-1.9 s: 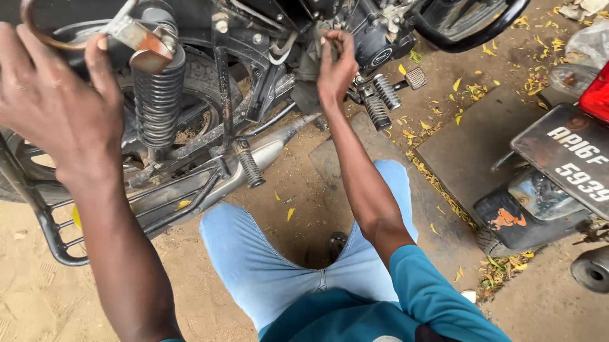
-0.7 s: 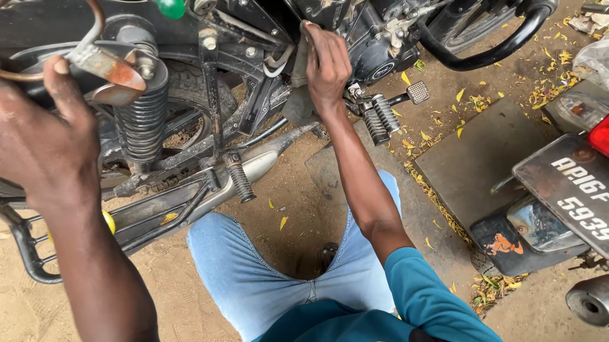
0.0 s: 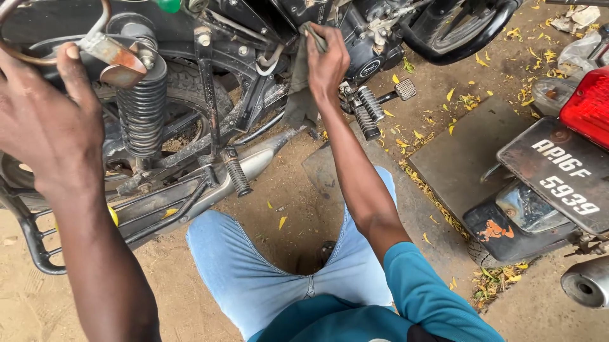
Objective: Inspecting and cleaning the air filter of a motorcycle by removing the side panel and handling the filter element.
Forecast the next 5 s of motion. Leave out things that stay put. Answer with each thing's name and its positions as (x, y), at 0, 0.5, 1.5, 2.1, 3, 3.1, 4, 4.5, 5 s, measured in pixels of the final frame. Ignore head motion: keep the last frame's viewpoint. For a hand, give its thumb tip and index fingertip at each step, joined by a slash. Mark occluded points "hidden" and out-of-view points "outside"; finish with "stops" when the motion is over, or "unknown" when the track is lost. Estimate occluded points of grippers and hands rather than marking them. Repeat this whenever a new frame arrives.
grey-green cloth rag: (300, 81) (291, 82) (299, 77) (293, 72) (296, 79) (297, 80) (298, 101) (284, 104) (239, 101)
left hand: (68, 84)/(11, 57) (60, 80)/(14, 58) (67, 78)/(7, 50) (78, 80)/(32, 67) (77, 81)/(38, 79) (76, 79)/(35, 78) (78, 81)/(36, 75) (76, 83)/(22, 64) (79, 82)/(32, 72)
right hand: (311, 36)/(313, 30) (301, 36)/(303, 29) (309, 39)/(308, 26) (296, 26)/(293, 15) (307, 42)/(308, 29) (306, 43)/(308, 31) (304, 74)/(305, 60) (280, 81)/(274, 74) (239, 44)/(220, 27)

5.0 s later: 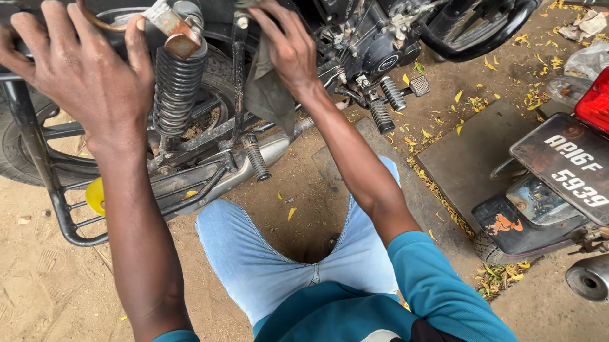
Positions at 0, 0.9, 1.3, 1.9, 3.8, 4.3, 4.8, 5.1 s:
grey-green cloth rag: (266, 81) (262, 93) (271, 96) (284, 87) (268, 97) (280, 96) (274, 79) (257, 52)
left hand: (128, 46)/(85, 33) (155, 35)/(104, 32) (156, 33)/(114, 37) (146, 22)/(105, 26) unknown
right hand: (270, 25)/(256, 6) (261, 32)/(251, 1) (278, 46)/(273, 27) (303, 43)/(301, 33) (265, 87)/(259, 61) (292, 66)/(285, 44) (281, 60)/(273, 48) (272, 49)/(261, 39)

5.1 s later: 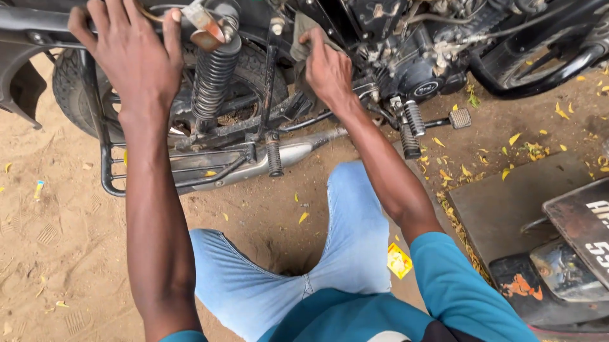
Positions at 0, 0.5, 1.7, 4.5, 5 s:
grey-green cloth rag: (304, 52) (319, 80) (334, 69) (322, 78) (322, 80)
left hand: (170, 28)/(137, 11) (171, 27)/(137, 15) outside unknown
right hand: (319, 52)/(310, 41) (340, 73)/(338, 58) (343, 70)/(345, 61) (350, 74)/(347, 71) (342, 63)/(337, 58)

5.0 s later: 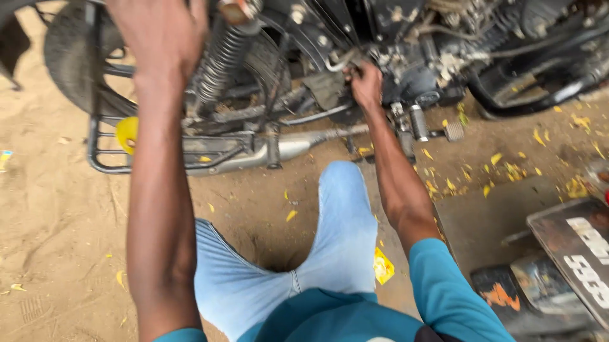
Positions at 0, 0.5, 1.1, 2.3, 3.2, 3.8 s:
grey-green cloth rag: (331, 85) (332, 73) (341, 75) (339, 77) stops
right hand: (353, 72)/(348, 66) (340, 75)/(341, 69) (353, 71)/(357, 69) (358, 54)/(347, 57) (356, 53)/(351, 51) (355, 53)/(352, 48)

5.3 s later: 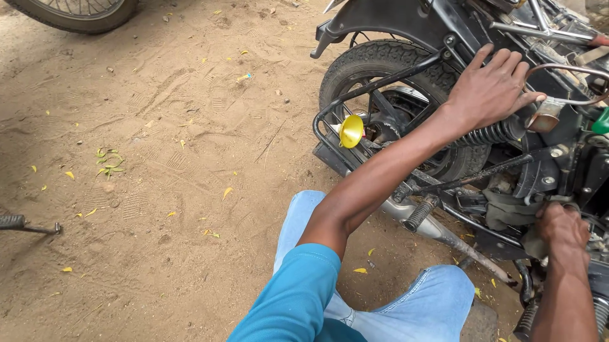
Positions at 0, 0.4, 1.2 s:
left hand: (541, 96)/(513, 70) (561, 101)/(538, 69) (551, 99)/(523, 71)
right hand: (542, 218)/(543, 211) (534, 216)/(537, 218) (542, 211)/(536, 200)

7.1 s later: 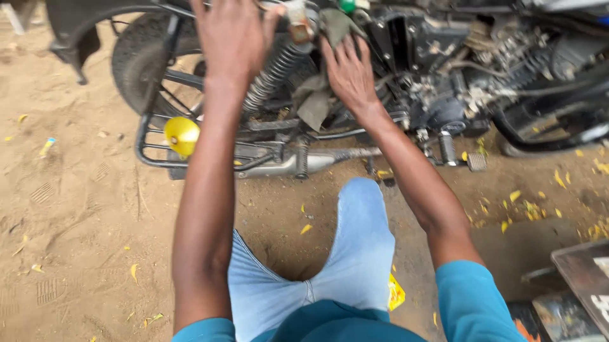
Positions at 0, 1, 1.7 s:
grey-green cloth rag: (322, 76) (355, 61) (344, 65)
left hand: (280, 7)/(251, 2) (302, 6)/outside (290, 11)/outside
right hand: (333, 60)/(327, 36) (374, 60)/(360, 48) (352, 57)/(362, 42)

